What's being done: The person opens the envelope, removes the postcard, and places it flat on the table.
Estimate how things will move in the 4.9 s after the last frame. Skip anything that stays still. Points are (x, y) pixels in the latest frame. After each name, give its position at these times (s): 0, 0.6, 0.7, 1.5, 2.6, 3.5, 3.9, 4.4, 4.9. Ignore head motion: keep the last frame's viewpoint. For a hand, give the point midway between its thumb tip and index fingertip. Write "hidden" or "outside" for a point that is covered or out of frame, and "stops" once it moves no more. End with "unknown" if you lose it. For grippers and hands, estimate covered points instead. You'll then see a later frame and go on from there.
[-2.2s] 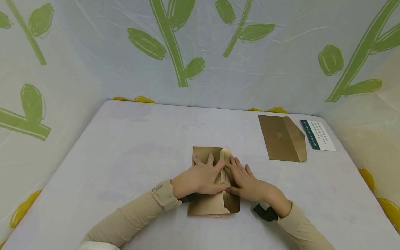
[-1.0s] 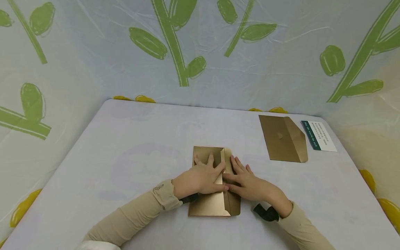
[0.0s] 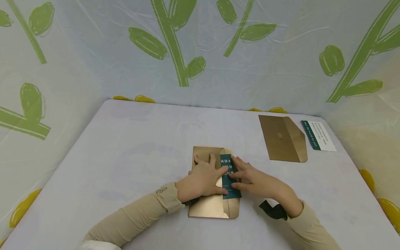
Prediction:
gold envelope: (212, 182) (212, 182) (212, 183) (211, 182) (211, 182) (211, 182) (211, 182) (212, 183) (218, 188)
dark green postcard: (229, 176) (229, 177) (229, 177) (231, 178) (234, 178) (241, 179) (242, 180) (250, 183) (261, 189)
left hand: (230, 180) (228, 181) (228, 180) (229, 179) (226, 177) (224, 178) (225, 178) (222, 179) (221, 191)
right hand: (231, 180) (227, 180) (227, 180) (228, 181) (233, 180) (238, 183) (240, 185) (247, 188) (258, 195)

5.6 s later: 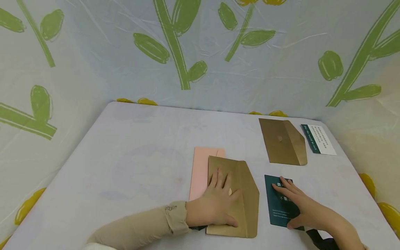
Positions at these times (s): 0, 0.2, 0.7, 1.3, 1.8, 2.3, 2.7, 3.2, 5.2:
gold envelope: (231, 197) (236, 197) (255, 203) (259, 203) (279, 204) (291, 204) (296, 204) (302, 204) hidden
dark green postcard: (283, 201) (291, 204) (313, 209) (314, 207) (336, 205) (344, 204) (346, 203) (350, 199) (351, 202)
left hand: (242, 209) (248, 211) (270, 218) (261, 217) (283, 221) (293, 234) (286, 234) (292, 235) unknown
right hand: (280, 206) (288, 209) (309, 212) (295, 217) (320, 209) (326, 204) (333, 210) (338, 206) (332, 194)

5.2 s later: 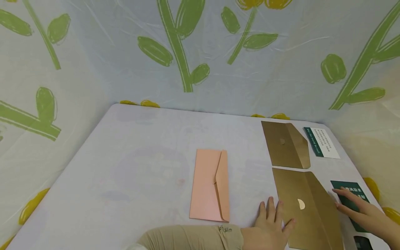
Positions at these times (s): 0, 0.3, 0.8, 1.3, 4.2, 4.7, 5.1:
right hand: (337, 198) (332, 186) (292, 166) (284, 163) unknown

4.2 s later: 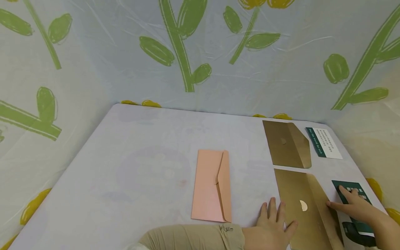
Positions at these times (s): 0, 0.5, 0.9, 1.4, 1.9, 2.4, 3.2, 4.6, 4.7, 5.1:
left hand: (296, 243) (296, 243) (301, 230) (231, 169) (209, 178) (213, 191) (212, 191) unknown

